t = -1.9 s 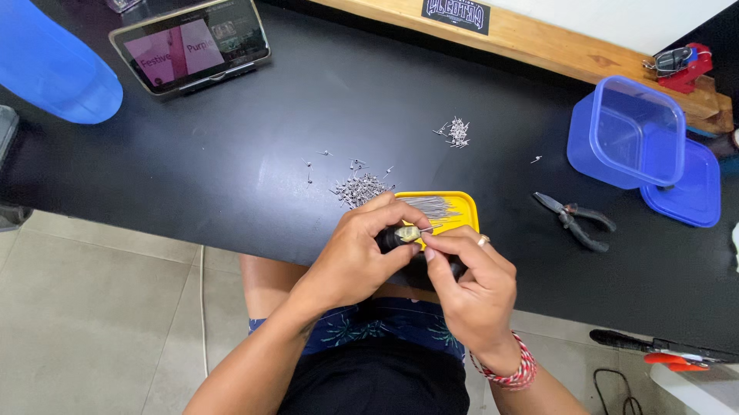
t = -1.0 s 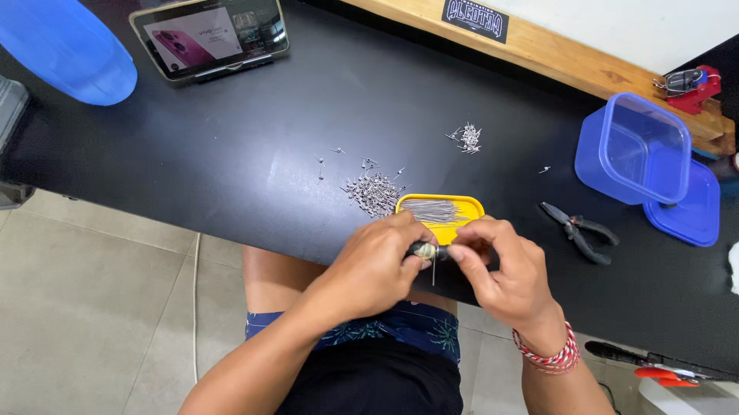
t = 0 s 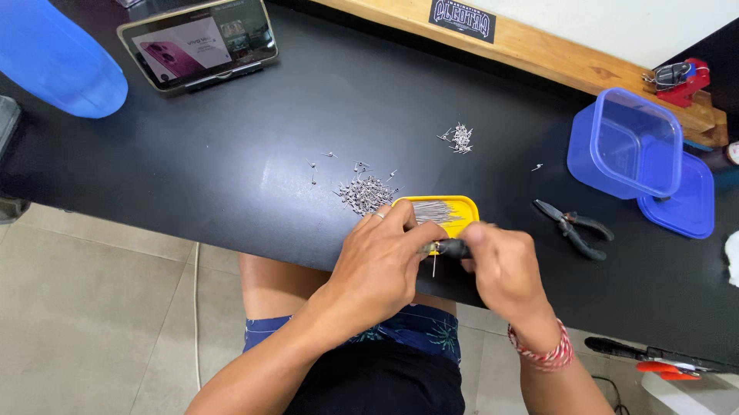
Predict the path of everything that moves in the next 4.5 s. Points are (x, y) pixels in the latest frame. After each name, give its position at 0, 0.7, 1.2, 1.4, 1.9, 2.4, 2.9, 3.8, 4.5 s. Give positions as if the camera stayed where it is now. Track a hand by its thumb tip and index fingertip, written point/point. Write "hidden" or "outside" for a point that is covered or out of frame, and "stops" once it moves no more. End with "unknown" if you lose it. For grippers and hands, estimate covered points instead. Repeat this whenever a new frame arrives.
black-handled tool with yellowish tip: (428, 247) (421, 234) (422, 234) (415, 229) (338, 201) (382, 221) (413, 242) (403, 241) (411, 240)
black cylindrical winding tool: (455, 248) (455, 233) (454, 236) (492, 222) (479, 225) (466, 229) (475, 266) (464, 266) (443, 237)
thin metal wire: (434, 263) (435, 227) (439, 233) (448, 222) hidden hidden hidden hidden hidden
thin metal wire: hidden hidden hidden hidden hidden (427, 222) (442, 253) (431, 236) (429, 241)
left hand: (420, 250)/(438, 241) (413, 238)/(432, 229) (416, 242)/(434, 225) (425, 245)/(427, 217) (357, 205)/(325, 206) (395, 235)/(402, 212) (416, 251)/(441, 236) (422, 254)/(429, 228) (413, 250)/(424, 236)
right hand: (471, 224)/(461, 261) (453, 243)/(459, 230) (461, 228)/(455, 243) (485, 234)/(487, 211) (433, 223)/(432, 219) (449, 226)/(451, 229) (452, 255)/(451, 256) (441, 255)/(433, 246) (448, 246)/(440, 243)

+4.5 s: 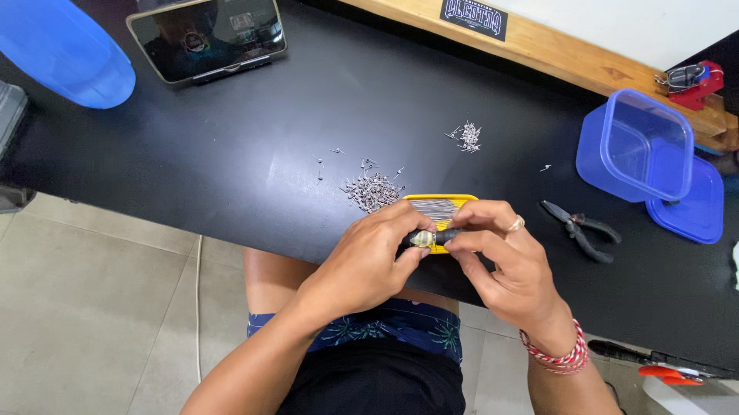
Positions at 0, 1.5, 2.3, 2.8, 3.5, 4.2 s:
black-handled tool with yellowish tip: (417, 239) (432, 238) (388, 202) (366, 203) (420, 240) (406, 239)
black cylindrical winding tool: (450, 236) (458, 238) (513, 218) (500, 235) (480, 263) (464, 267)
thin metal wire: (435, 240) (441, 236) (421, 194) hidden hidden hidden
thin metal wire: hidden hidden hidden hidden (444, 250) (434, 234)
left hand: (420, 249)/(431, 234) (425, 235)/(449, 229) (407, 216)/(406, 202) (388, 210)/(387, 188) (422, 248)/(445, 231) (427, 249)/(436, 228)
right hand: (454, 245)/(447, 243) (468, 220)/(465, 263) (481, 218)/(483, 212) (437, 213)/(438, 217) (447, 252)/(447, 255) (440, 246)/(435, 244)

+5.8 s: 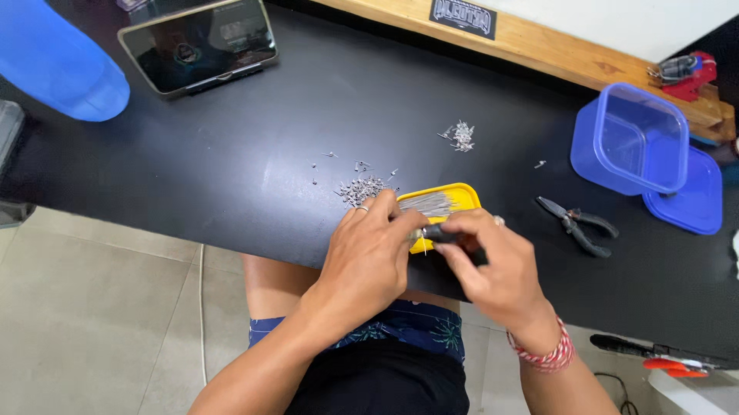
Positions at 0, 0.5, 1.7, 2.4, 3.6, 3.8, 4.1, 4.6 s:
black-handled tool with yellowish tip: (415, 234) (412, 230) (332, 189) (378, 217) (395, 242) (389, 237) (393, 237) (408, 243)
black cylindrical winding tool: (445, 233) (445, 229) hidden (461, 225) (458, 267) (444, 264) (450, 232) (444, 242)
thin metal wire: hidden hidden hidden hidden (424, 235) (414, 235) (412, 237) (426, 263)
left hand: (405, 236)/(423, 230) (406, 233)/(419, 224) (348, 196)/(326, 191) (396, 231)/(393, 195) (414, 252)/(423, 231) (398, 245)/(411, 228) (399, 247)/(413, 233) (410, 255)/(417, 238)
right hand: (439, 244)/(444, 227) (442, 238)/(448, 219) (433, 249)/(436, 251) (438, 220)/(440, 225) (435, 255)/(423, 247) (419, 257)/(417, 246) (453, 244)/(448, 222) (443, 248)/(442, 223)

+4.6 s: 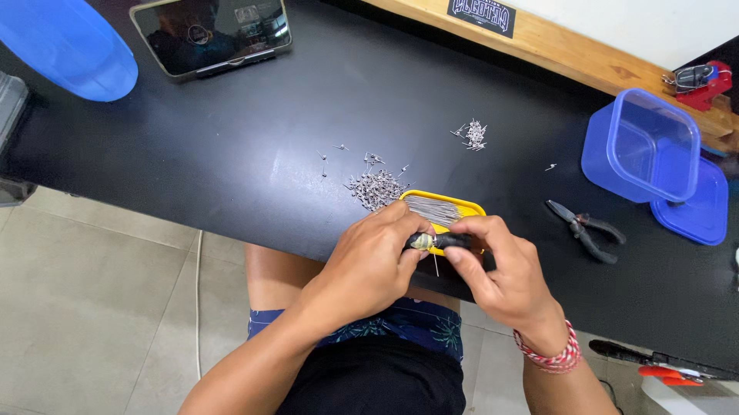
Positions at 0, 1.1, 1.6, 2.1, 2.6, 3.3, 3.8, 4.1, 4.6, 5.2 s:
black-handled tool with yellowish tip: (418, 241) (424, 230) (427, 231) (369, 194) (369, 202) (389, 221) (322, 200) (362, 211) (379, 211) (383, 211)
black cylindrical winding tool: (454, 241) (457, 228) (455, 233) (503, 223) (461, 225) (450, 218) (463, 215) (455, 222) (460, 224) (472, 239)
thin metal wire: (435, 262) (437, 227) (444, 232) hidden hidden hidden hidden hidden hidden hidden
left hand: (419, 253)/(427, 236) (418, 235)/(433, 224) (421, 239)/(437, 223) (380, 204)/(362, 202) (383, 223)/(387, 183) (397, 239)/(406, 209) (340, 215)/(333, 180) (378, 225)/(377, 193) (396, 224)/(395, 196) (401, 224)/(402, 196)
right hand: (453, 248)/(453, 222) (454, 239)/(459, 220) (463, 227)/(456, 241) (472, 217)/(472, 216) (440, 217)/(444, 224) (423, 221)/(422, 225) (437, 208)/(435, 206) (435, 216)/(440, 221) stops

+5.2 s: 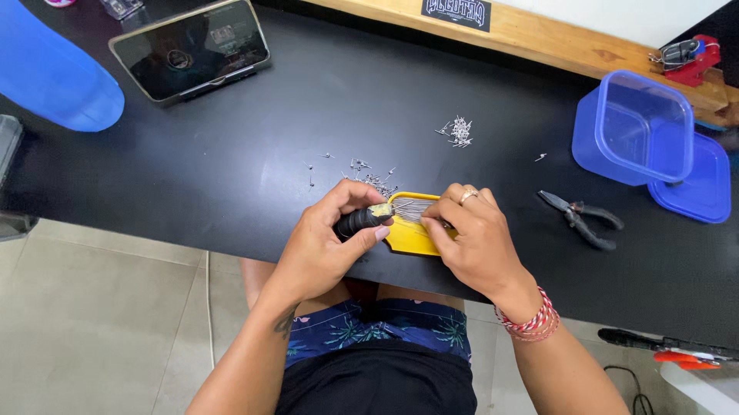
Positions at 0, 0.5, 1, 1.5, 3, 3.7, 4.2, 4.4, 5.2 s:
black-handled tool with yellowish tip: (367, 217) (399, 237) (400, 240) (381, 235) (413, 238) (412, 231) (379, 214) (331, 206) (400, 242)
black cylindrical winding tool: (459, 237) (471, 253) (459, 261) (439, 248) (442, 237) (442, 230) (512, 210) (505, 218) (466, 261)
thin metal wire: hidden (429, 249) (424, 248) (408, 230) (422, 247) (424, 229) (415, 204) hidden hidden
left hand: (386, 229)/(384, 201) (401, 246)/(418, 227) (400, 248)/(422, 232) (392, 242)/(404, 228) (399, 237)/(426, 233) (398, 233)/(421, 227) (401, 221)/(398, 208) (351, 215)/(320, 215) (401, 251)/(425, 232)
right hand: (426, 216)/(428, 221) (440, 248)/(440, 252) (433, 251)/(429, 251) (416, 249)/(416, 239) (453, 208)/(442, 267) (433, 239)/(435, 215) (492, 218)/(507, 203) (453, 220)/(449, 221) (439, 251)/(442, 253)

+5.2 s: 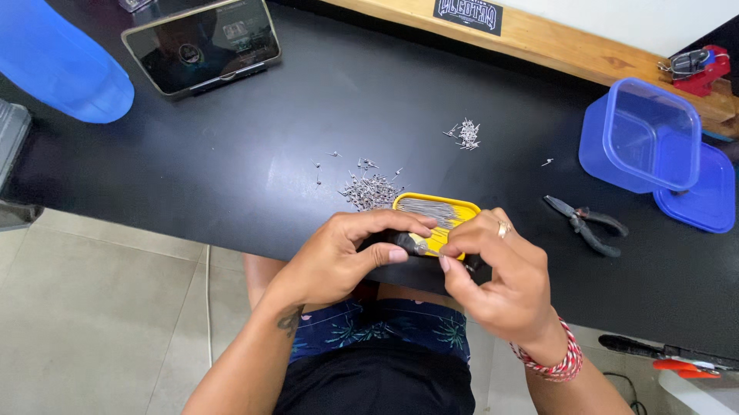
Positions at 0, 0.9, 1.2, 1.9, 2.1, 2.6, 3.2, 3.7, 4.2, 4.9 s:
black-handled tool with yellowish tip: (406, 242) (402, 244) (393, 235) (411, 243) (412, 241) (417, 236) (422, 235) (419, 230) (337, 206) (400, 239)
black cylindrical winding tool: (471, 263) (466, 266) (449, 240) (448, 242) (447, 240) (446, 234) (448, 235) (460, 229) (464, 239) (470, 257)
thin metal wire: (435, 254) (431, 240) (421, 230) (427, 264) (428, 262) (428, 248) (434, 233) (440, 229) hidden hidden
left hand: (407, 251)/(431, 233) (419, 259)/(424, 225) (403, 244)/(417, 226) (413, 255)/(420, 239) (410, 252)/(420, 234) (408, 236)/(426, 232) (409, 234)/(446, 216) (420, 246)/(425, 219) (346, 218)/(323, 218) (405, 250)/(421, 229)
right hand: (445, 253)/(448, 255) (435, 248)/(433, 247) (429, 252)/(438, 237) (447, 247)/(449, 227) (449, 252)/(447, 227) (448, 247)/(450, 228) (463, 219)/(461, 251) (458, 231)/(452, 218) (444, 219)/(442, 220) (440, 245)/(439, 250)

